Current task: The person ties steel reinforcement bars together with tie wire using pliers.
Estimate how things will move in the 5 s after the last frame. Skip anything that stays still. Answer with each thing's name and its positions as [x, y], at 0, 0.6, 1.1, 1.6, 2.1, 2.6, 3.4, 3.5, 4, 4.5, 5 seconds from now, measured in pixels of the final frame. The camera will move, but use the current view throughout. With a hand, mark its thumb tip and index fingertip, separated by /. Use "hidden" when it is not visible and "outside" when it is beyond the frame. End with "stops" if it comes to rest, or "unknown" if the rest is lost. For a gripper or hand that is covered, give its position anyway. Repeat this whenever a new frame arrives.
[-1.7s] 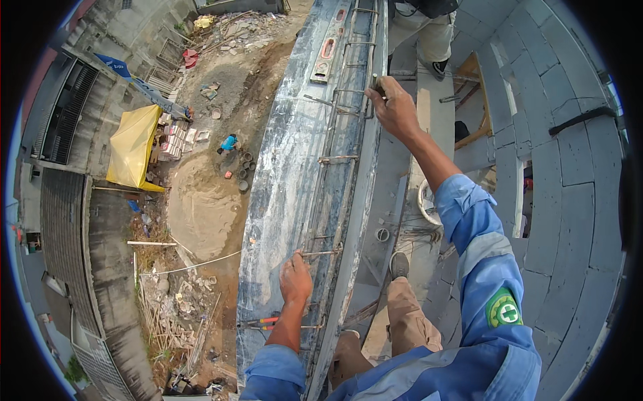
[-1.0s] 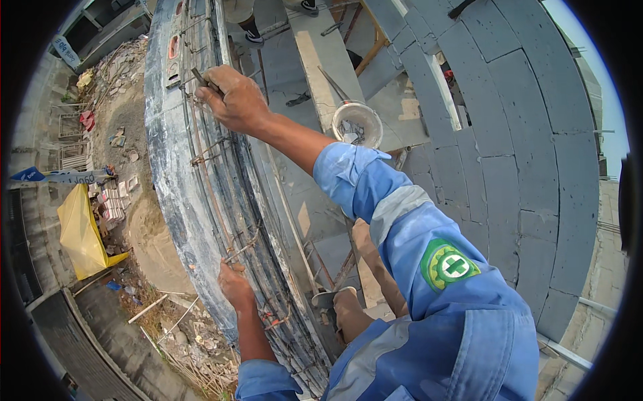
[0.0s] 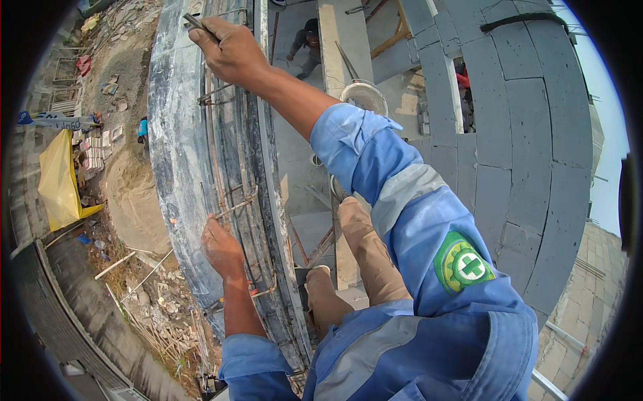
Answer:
bent steel rod: [200, 26] [194, 25] [189, 87] [336, 132] [375, 90] [299, 59] [364, 20] [369, 3] outside outside outside
thin tie wire: hidden hidden hidden hidden hidden hidden hidden hidden [211, 210] [216, 223] [214, 216]
left hand: [220, 229]/[212, 218] [218, 224]/[216, 220] [214, 217]/[221, 224] [225, 212]/[228, 213] [226, 209]/[229, 212] [224, 209]/[226, 213] [223, 209]/[223, 208] [223, 208]/[223, 208] [217, 218]/[222, 224] [220, 220]/[225, 229] [221, 219]/[225, 229]
right hand: [188, 49]/[197, 49] [208, 17]/[209, 50] [173, 82]/[196, 92] outside/[342, 16] [365, 127]/[317, 149] [279, 115]/[272, 150] [378, 106]/[357, 99] [387, 92]/[364, 84] outside outside outside

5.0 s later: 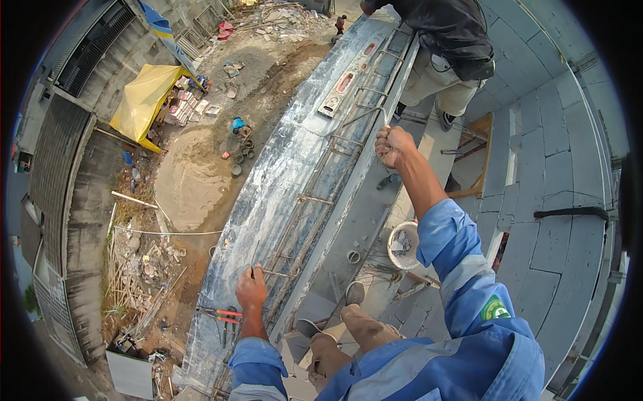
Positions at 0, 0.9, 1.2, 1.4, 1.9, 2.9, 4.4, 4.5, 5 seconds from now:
bent steel rod: [378, 108] [335, 142] [338, 138] [339, 139] [335, 142] [330, 148] [326, 146] stops
right hand: [383, 127]/[378, 124] [371, 124]/[373, 123] [376, 127]/[377, 127] [377, 118]/[377, 120] [374, 124]/[375, 127] [357, 133]/[365, 132] [345, 134]/[358, 138] [345, 130]/[360, 140] [348, 126]/[363, 139]

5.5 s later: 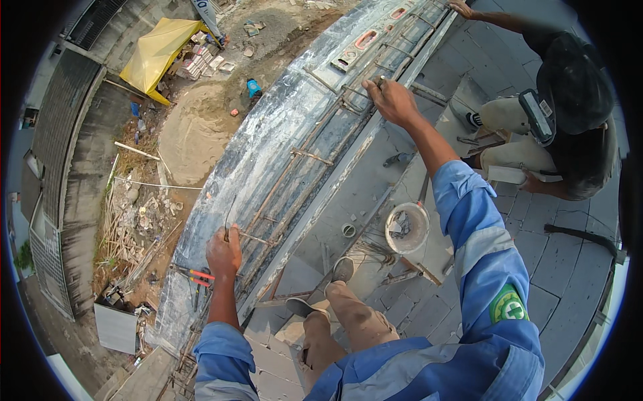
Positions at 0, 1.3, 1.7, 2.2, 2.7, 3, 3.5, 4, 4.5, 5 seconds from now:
right hand: [364, 83]/[380, 97] [370, 89]/[379, 96] [369, 90]/[378, 95] [369, 91]/[378, 96] [372, 91]/[379, 95] [371, 91]/[379, 96] [368, 85]/[377, 91] [369, 87]/[376, 91] [370, 87]/[378, 88] [373, 89]/[379, 84]

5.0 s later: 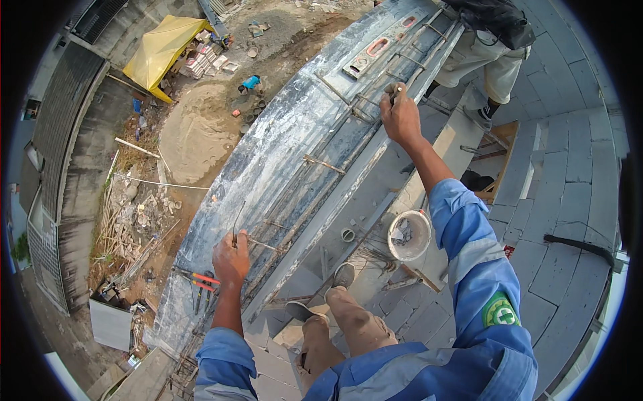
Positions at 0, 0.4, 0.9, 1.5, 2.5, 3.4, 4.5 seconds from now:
right hand: [385, 98]/[391, 93] [380, 101]/[388, 95] [377, 101]/[386, 90] [380, 103]/[388, 94] [380, 94]/[395, 88] [372, 101]/[382, 100] [381, 100]/[396, 83]

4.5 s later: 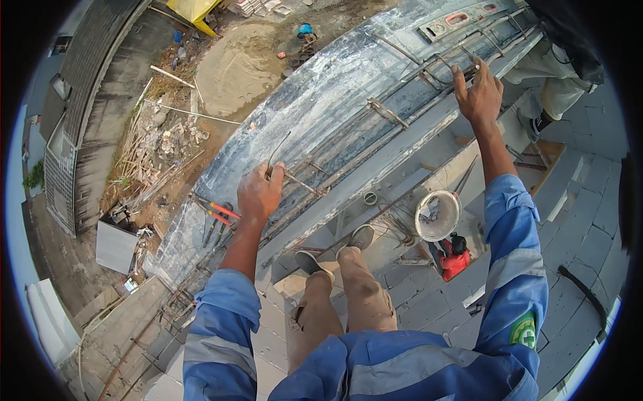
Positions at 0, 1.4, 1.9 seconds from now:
bent steel rod: [423, 67] [381, 107] [381, 107]
left hand: [279, 166]/[268, 177] [213, 268]/[209, 266] [201, 271]/[196, 266]
right hand: [456, 68]/[474, 57] [370, 289]/[374, 287] [377, 297]/[378, 299]

